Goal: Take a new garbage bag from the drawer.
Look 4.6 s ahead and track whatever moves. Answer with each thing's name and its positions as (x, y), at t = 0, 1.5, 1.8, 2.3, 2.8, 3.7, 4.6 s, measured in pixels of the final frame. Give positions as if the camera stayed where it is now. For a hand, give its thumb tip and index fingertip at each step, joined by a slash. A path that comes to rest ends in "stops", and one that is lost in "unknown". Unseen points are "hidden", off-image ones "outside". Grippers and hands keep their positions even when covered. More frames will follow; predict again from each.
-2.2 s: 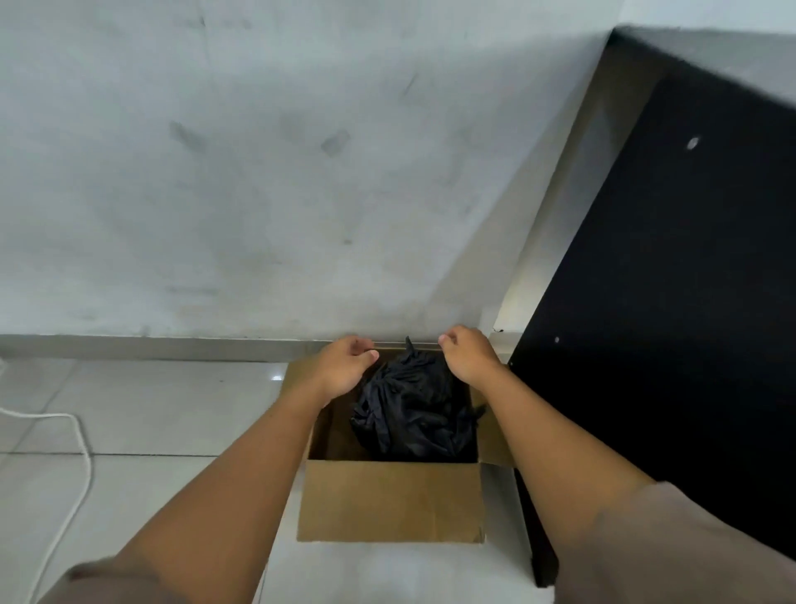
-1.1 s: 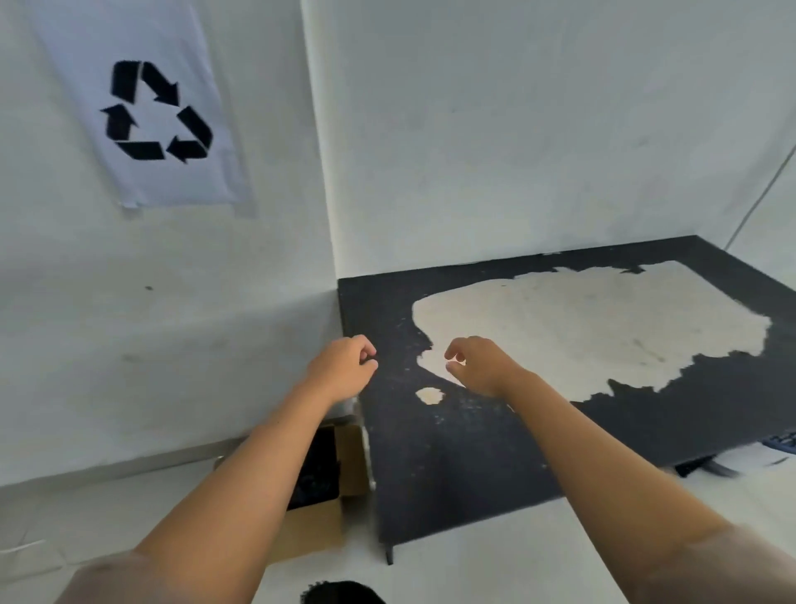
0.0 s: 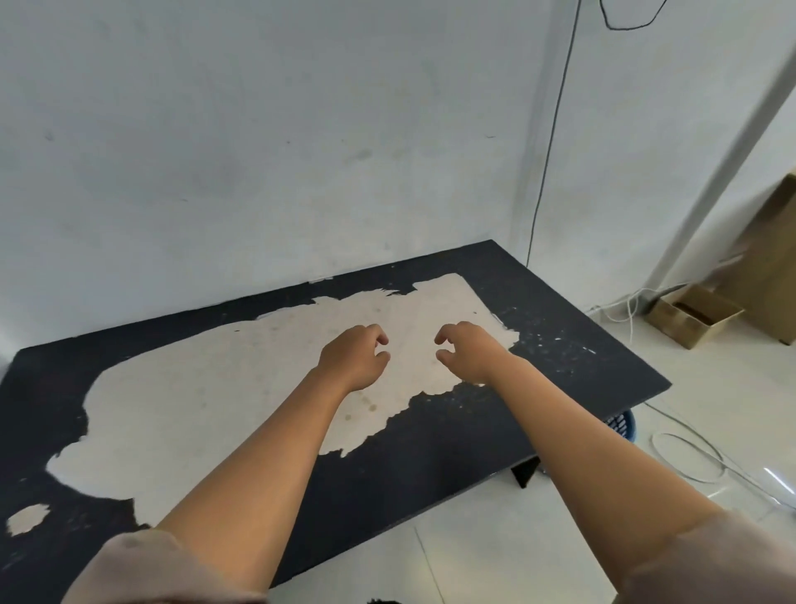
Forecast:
black desk drawer with lock: hidden (559, 436) (564, 440) (621, 482) (618, 493) stops
black plastic garbage bag: hidden hidden hidden (678, 471) (678, 471) (652, 455) (631, 518)
left hand: (388, 348)/(384, 335) (529, 474)/(510, 450) (534, 482)/(513, 460) (560, 505)/(550, 490) (622, 471)/(593, 457) (613, 434)/(561, 433) (545, 501)/(528, 470)
right hand: (438, 347)/(437, 336) (555, 427)/(552, 442) (557, 440)/(554, 447) (597, 482)/(604, 499) (609, 503)/(609, 515) (608, 505)/(610, 515) (612, 497)/(609, 509)

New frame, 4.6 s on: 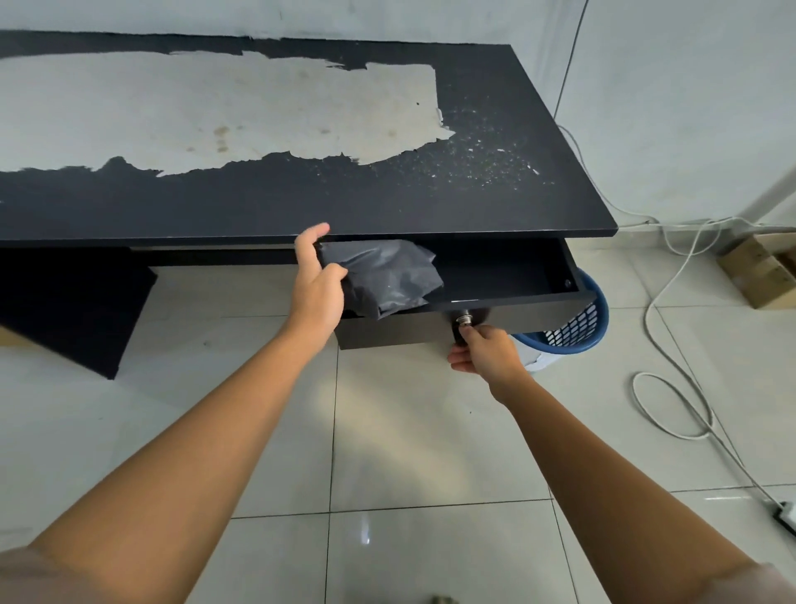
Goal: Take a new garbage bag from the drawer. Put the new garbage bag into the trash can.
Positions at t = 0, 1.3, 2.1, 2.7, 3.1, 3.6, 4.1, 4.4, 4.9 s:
black desk drawer with lock: (460, 315) (444, 250) (405, 168) stops
black plastic garbage bag: (383, 275) (371, 315) (391, 314) (694, 231) outside outside outside (767, 131) (706, 209)
left hand: (338, 269)/(335, 232) (357, 289)/(343, 272) (369, 288)/(357, 272) (580, 184)/(532, 216) (714, 125)/(717, 130) (698, 46)/(671, 38) (721, 105)/(703, 114) (704, 125)/(695, 133) (661, 188)/(652, 190)
right hand: (463, 327)/(455, 339) (444, 259)/(450, 262) (418, 286)/(418, 293) (594, 229)/(615, 222) outside outside/(791, 46) (773, 81)/(757, 76) (733, 109)/(722, 136) (657, 182)/(665, 181)

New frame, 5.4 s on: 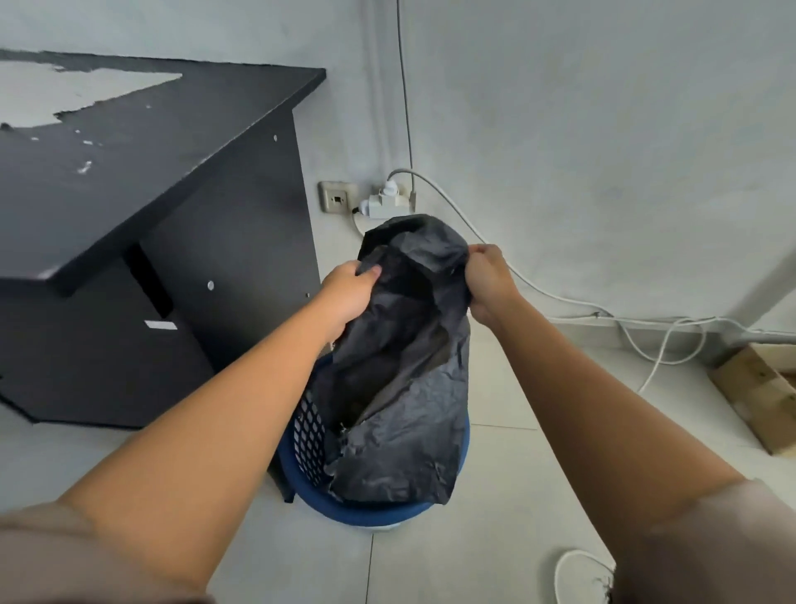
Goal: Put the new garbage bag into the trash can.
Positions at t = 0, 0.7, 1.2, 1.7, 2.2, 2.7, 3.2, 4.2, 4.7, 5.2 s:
black plastic garbage bag: (400, 364) (391, 412) (374, 396) (374, 409) (365, 397) (369, 425) (374, 426) (372, 459) (377, 434) (383, 429)
left hand: (379, 262)/(382, 274) (368, 347)/(364, 341) (328, 324)/(352, 311) (346, 397)/(305, 348) (308, 364)/(281, 325) (306, 407)/(291, 373) (303, 436)/(298, 415) (323, 464)/(313, 428) (319, 384)/(317, 359) (296, 400)/(300, 377)
right hand: (465, 266)/(452, 259) (463, 304)/(476, 307) (425, 341)/(442, 307) (458, 368)/(464, 351) (431, 363)/(441, 319) (430, 386)/(430, 395) (481, 424)/(480, 408) (473, 467)/(465, 433) (479, 400)/(463, 398) (462, 386)/(455, 366)

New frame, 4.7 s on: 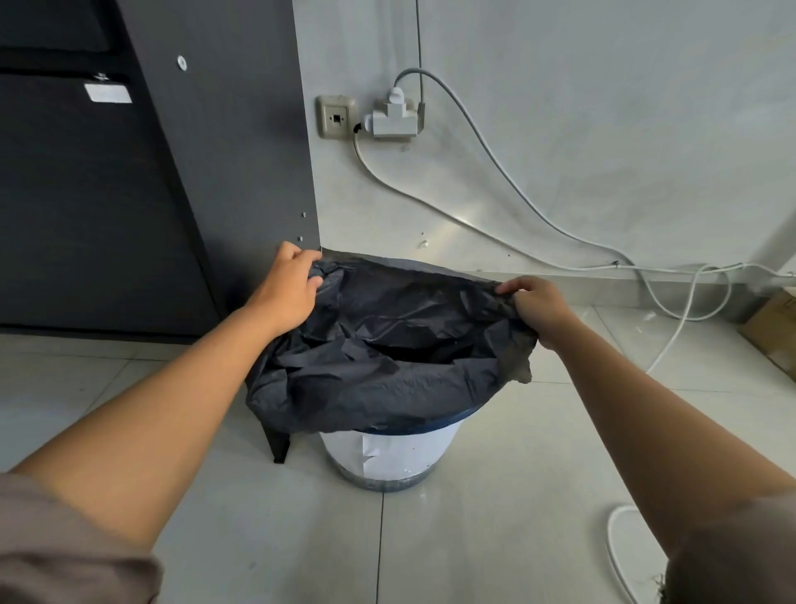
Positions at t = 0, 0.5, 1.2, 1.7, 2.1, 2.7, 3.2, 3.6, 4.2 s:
black plastic garbage bag: (392, 342) (397, 345) (393, 343) (390, 352) (387, 355) (391, 341) (397, 335) (399, 319) (408, 314)
left hand: (321, 275)/(317, 251) (291, 305)/(295, 284) (324, 263)/(347, 254) (314, 269)/(334, 271) (318, 282)/(329, 287) (297, 307)/(299, 287) (295, 330)/(283, 309) (283, 339)/(273, 324) (295, 341)/(286, 336)
right hand: (514, 300)/(496, 295) (490, 292)/(479, 275) (469, 264)/(457, 256) (457, 266)/(449, 281) (444, 265)/(446, 295) (467, 306)/(503, 293) (511, 315)/(501, 314) (527, 336)/(527, 322) (525, 339)/(531, 322)

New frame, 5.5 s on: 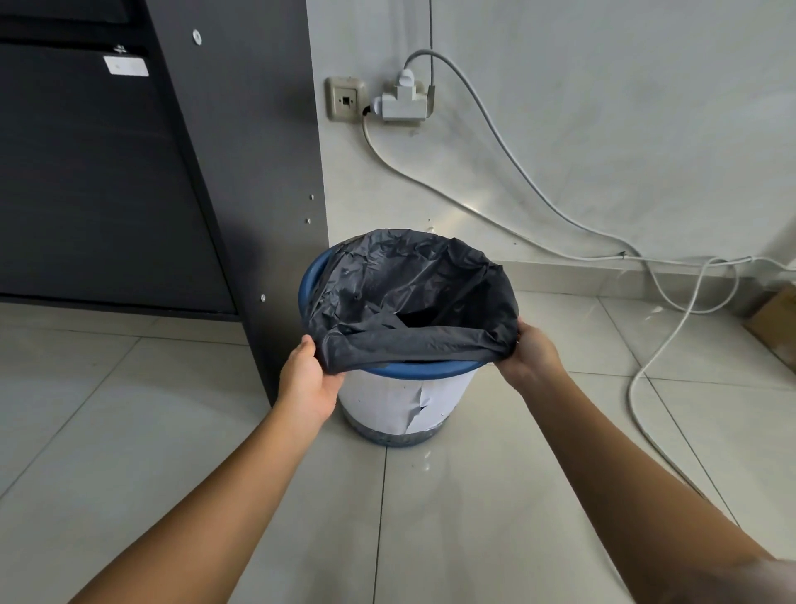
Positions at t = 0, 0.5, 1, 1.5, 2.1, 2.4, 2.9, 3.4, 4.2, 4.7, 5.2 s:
black plastic garbage bag: (413, 301) (411, 290) (410, 306) (405, 302) (412, 311) (418, 303) (423, 324) (425, 320) (426, 317) (430, 328) (427, 330)
blue and white trash can: (403, 349) (403, 349) (403, 349) (403, 349) (409, 332) (413, 323) (417, 333) (421, 341) (422, 344) (425, 347) (428, 345)
left hand: (308, 334)/(320, 334) (338, 338)/(354, 343) (335, 357)/(339, 343) (337, 255)/(324, 250) (303, 274)/(303, 283) (339, 225)/(327, 253) (330, 253)/(326, 271) (310, 263)/(313, 275) (313, 291)/(319, 288) (332, 277)/(334, 286) (347, 255)/(351, 273)
right hand: (506, 318)/(488, 313) (500, 320)/(489, 324) (481, 359)/(476, 340) (492, 292)/(502, 276) (502, 287)/(506, 270) (498, 267)/(506, 268) (499, 267)/(502, 262) (511, 278)/(515, 272) (521, 285)/(526, 282) stops

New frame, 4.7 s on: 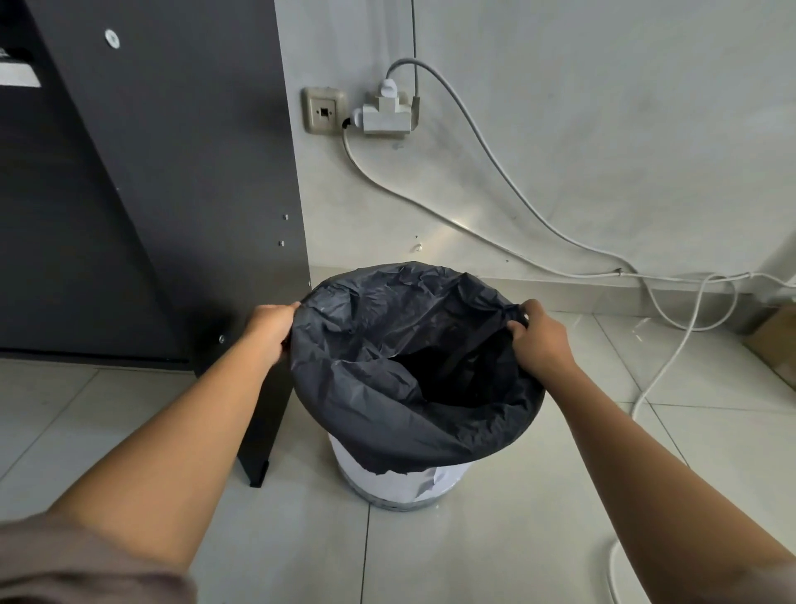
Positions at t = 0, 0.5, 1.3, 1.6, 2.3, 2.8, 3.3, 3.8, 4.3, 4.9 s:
black plastic garbage bag: (415, 366) (412, 368) (408, 372) (405, 372) (405, 363) (401, 358) (399, 350) (393, 344) (389, 336) (393, 331)
blue and white trash can: (408, 399) (409, 398) (404, 407) (404, 411) (401, 408) (398, 400) (395, 395) (391, 390) (387, 381) (391, 371)
left hand: (305, 309)/(307, 319) (322, 283)/(326, 305) (265, 318)/(282, 338) (281, 361)/(277, 376) (249, 382)/(252, 406) (279, 395)/(298, 397) (324, 372)/(321, 382) (318, 365)/(324, 371) (317, 384)/(314, 365) (305, 352)/(292, 335)
right hand: (514, 320)/(519, 315) (510, 317)/(516, 309) (543, 317)/(527, 338) (540, 346)/(519, 361) (567, 363)/(546, 380) (534, 371)/(500, 371) (499, 366)/(506, 375) (490, 373)/(475, 363) (470, 368)/(461, 373) (425, 374)/(431, 346)

